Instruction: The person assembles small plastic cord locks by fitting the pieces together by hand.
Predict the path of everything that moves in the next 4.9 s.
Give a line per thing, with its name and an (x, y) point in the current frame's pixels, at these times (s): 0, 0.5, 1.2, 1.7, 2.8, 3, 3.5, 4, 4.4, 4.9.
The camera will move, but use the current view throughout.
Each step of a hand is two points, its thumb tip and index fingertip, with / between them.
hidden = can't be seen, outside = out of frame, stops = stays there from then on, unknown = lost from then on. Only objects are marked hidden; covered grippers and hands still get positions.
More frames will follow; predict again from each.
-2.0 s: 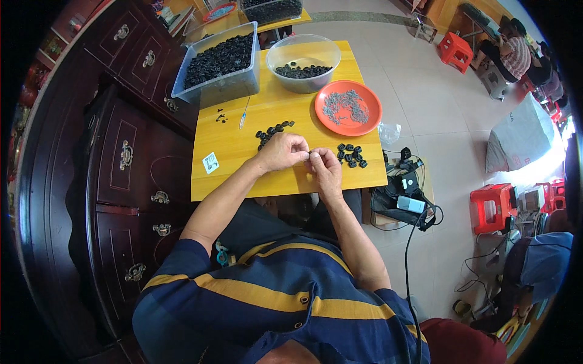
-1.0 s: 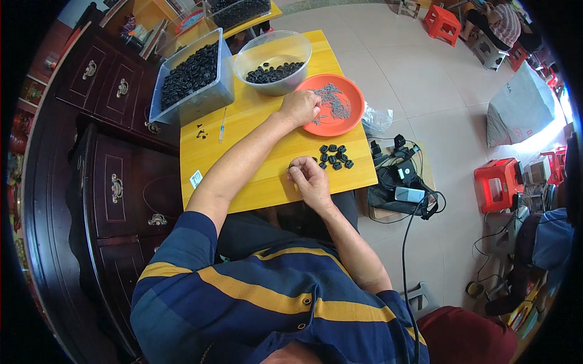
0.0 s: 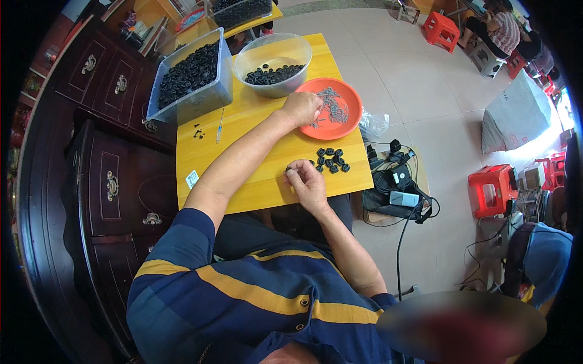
black plastic cord lock body: (288, 170) (290, 169) (298, 163) stops
black plastic cord lock plunger: (261, 133) (261, 133) (261, 133) (261, 133) (261, 133) (261, 133) (261, 133) (261, 133) (268, 139) (277, 148)
small metal spring: hidden hidden hidden (277, 157) (281, 163) (283, 163) (287, 164) hidden hidden hidden
left hand: (316, 111)/(315, 111) (318, 108)/(316, 107) (283, 157)/(287, 155) (281, 163)/(282, 156) (285, 164)/(284, 154) (285, 164)/(285, 155) (284, 162)/(285, 153) (281, 158)/(283, 150) (260, 128)/(259, 123) (263, 129)/(264, 129)
right hand: (289, 172)/(290, 170) (292, 171)/(292, 169) (299, 165)/(299, 163) stops

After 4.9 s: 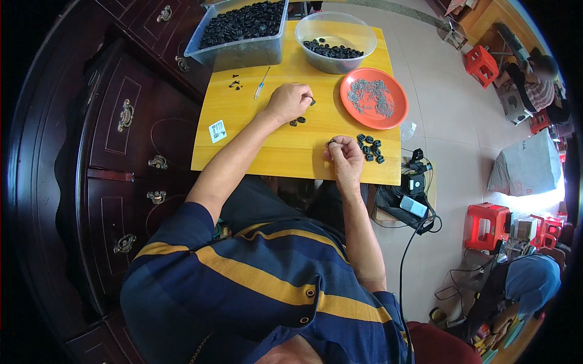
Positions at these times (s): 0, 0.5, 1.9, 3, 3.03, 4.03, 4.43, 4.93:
black plastic cord lock plunger: (318, 121) (326, 132) (322, 130) (324, 133) (324, 133) (327, 140) stops
left hand: (307, 98)/(308, 99) (323, 134)/(325, 129) (323, 136)/(330, 131) (322, 135)/(328, 128) (322, 135)/(328, 128) (324, 142)/(332, 136) (323, 141)/(334, 137) (330, 148)/(337, 129)
right hand: (333, 144)/(334, 140) (338, 141)/(339, 138) (345, 143)/(345, 140) (337, 143)/(338, 141) (336, 143)/(338, 141) (333, 145)/(334, 142) (332, 143)/(330, 141) (337, 140)/(332, 139)

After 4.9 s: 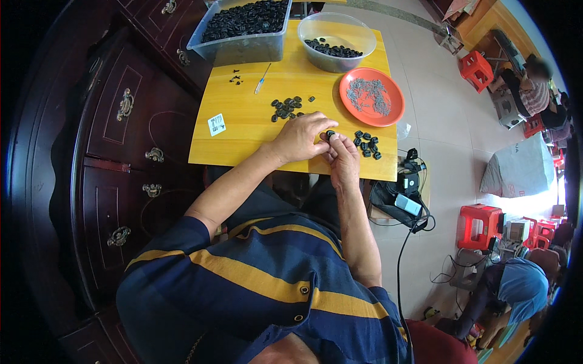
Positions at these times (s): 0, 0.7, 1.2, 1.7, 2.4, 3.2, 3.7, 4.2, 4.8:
black plastic cord lock body: (331, 135) (330, 136) (331, 138) (332, 139) (352, 136) stops
black plastic cord lock plunger: (329, 133) (328, 134) (330, 137) (330, 138) (352, 136) stops
black plastic cord lock body: (312, 98) (312, 98) (312, 98) (312, 98) (312, 98) (312, 99) (326, 116) (342, 137) hidden
left hand: (329, 143)/(336, 124) (328, 140)/(331, 129) (331, 140)/(333, 132) (331, 142)/(334, 132) (336, 137)/(343, 128) (310, 105)/(309, 100) (323, 117)/(323, 115) (337, 132)/(340, 130) (360, 98)/(357, 97)
right hand: (336, 136)/(331, 135) (338, 136)/(332, 136) (339, 138)/(333, 140) (340, 139)/(334, 142) (326, 163)/(321, 163) (316, 152)/(312, 153) (332, 140)/(325, 140) (339, 141)/(337, 137) (324, 146)/(321, 141)

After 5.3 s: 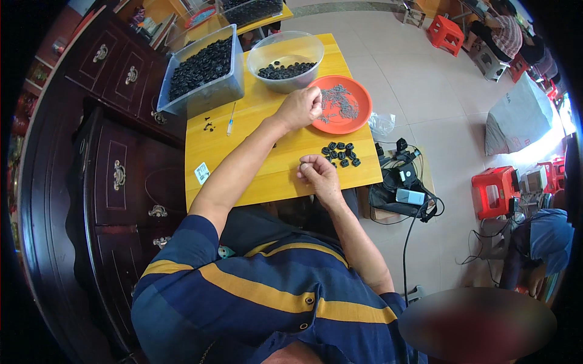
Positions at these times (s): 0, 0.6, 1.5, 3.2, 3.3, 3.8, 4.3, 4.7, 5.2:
left hand: (317, 105)/(316, 103) (292, 157)/(293, 152) (296, 161)/(296, 153) (293, 163)/(297, 154) (293, 163)/(297, 154) (291, 165)/(295, 157) (295, 169)/(300, 160) (290, 164)/(296, 159) (294, 164)/(299, 160)

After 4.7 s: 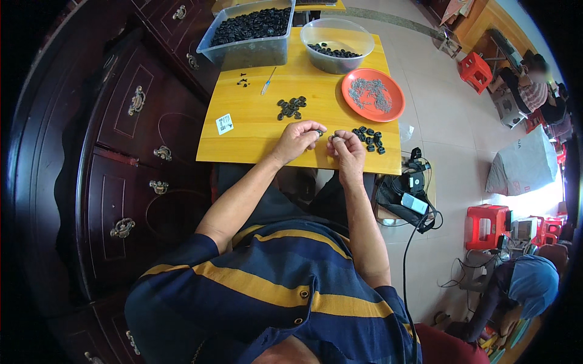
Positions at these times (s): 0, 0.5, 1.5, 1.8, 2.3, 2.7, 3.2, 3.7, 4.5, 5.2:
black plastic cord lock plunger: (320, 133) (321, 135) (323, 133) (325, 133) (326, 134) (325, 134) (324, 133) (324, 133) (329, 135) (337, 140)
left hand: (318, 136)/(324, 133) (322, 137)/(328, 135) (319, 136)/(324, 129) (322, 137)/(328, 129) (321, 136)/(327, 129) (321, 135)/(328, 129) (320, 136)/(328, 129) (320, 135)/(327, 131) (325, 135)/(333, 130) (337, 147)/(342, 130)

